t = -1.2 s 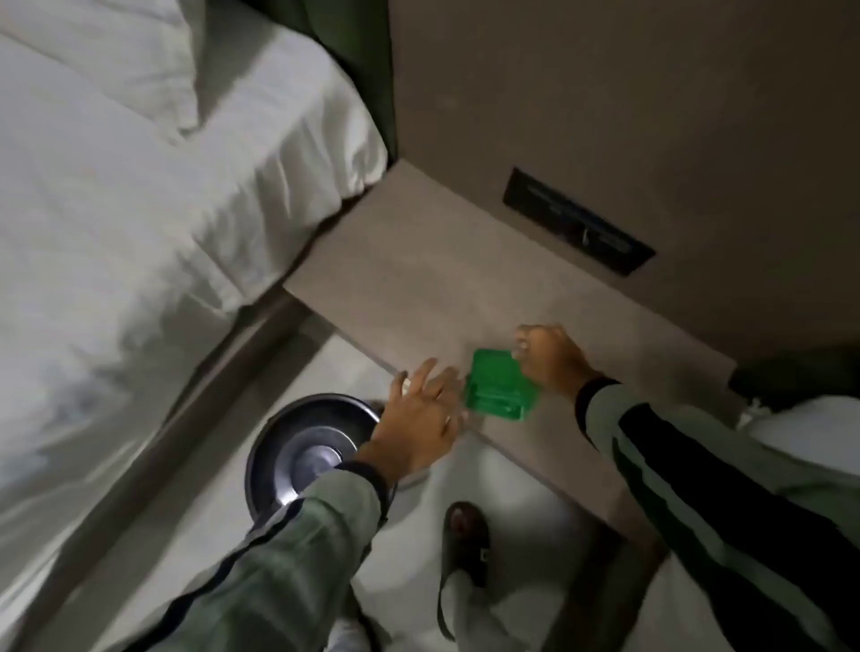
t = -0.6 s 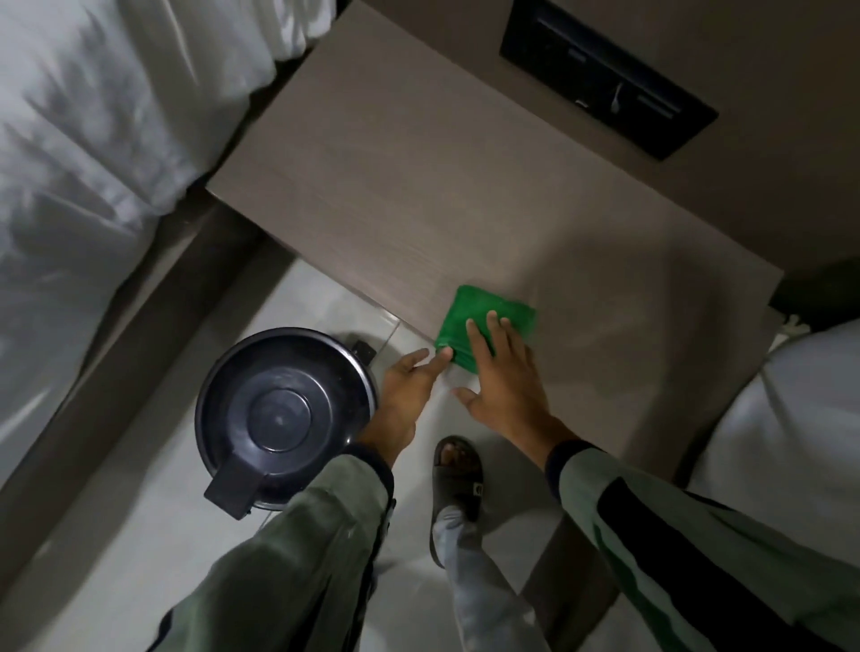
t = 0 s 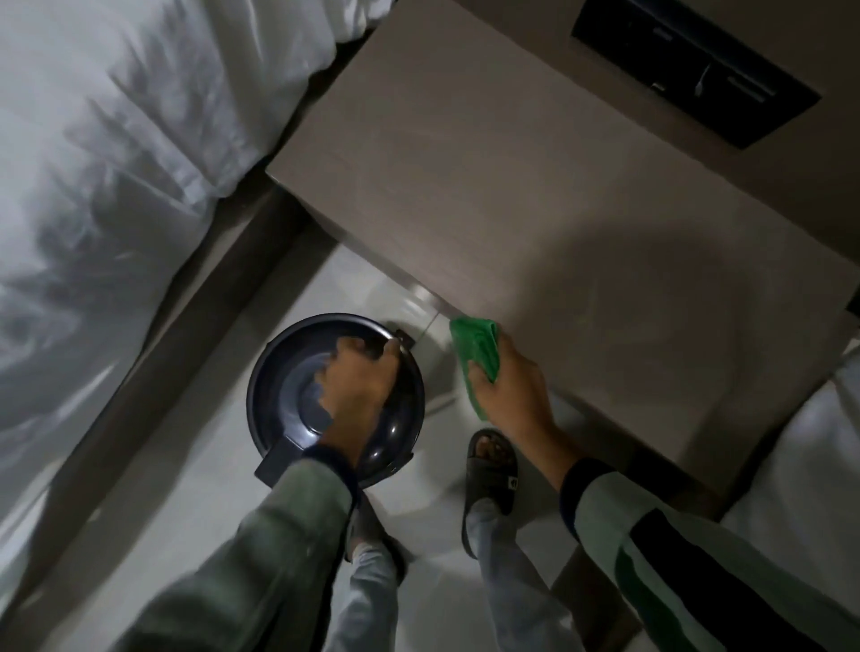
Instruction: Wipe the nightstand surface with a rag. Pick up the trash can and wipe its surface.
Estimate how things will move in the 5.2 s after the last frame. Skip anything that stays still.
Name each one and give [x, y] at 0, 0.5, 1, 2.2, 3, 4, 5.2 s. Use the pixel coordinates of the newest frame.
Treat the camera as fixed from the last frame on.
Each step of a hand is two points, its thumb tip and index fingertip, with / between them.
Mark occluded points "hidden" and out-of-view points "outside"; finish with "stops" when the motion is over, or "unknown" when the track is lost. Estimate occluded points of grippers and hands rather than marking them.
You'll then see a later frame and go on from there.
green rag: [476, 355] [477, 383] [378, 374] [308, 392] [322, 385] [379, 408] [386, 358]
black pedal trash can with lid: [335, 401] [322, 404] [289, 449] [267, 434] [271, 418] [285, 390] [307, 402]
left hand: [395, 336]/[366, 347] [368, 338]/[329, 330] [317, 512]/[259, 423] [265, 448]/[209, 383] [273, 450]/[218, 378] [270, 377]/[213, 331] [382, 426]/[323, 362]
right hand: [472, 364]/[487, 331] [475, 402]/[484, 382] [385, 394]/[391, 361] [333, 415]/[312, 376] [329, 411]/[323, 372] [373, 408]/[387, 400] [400, 377]/[393, 354]

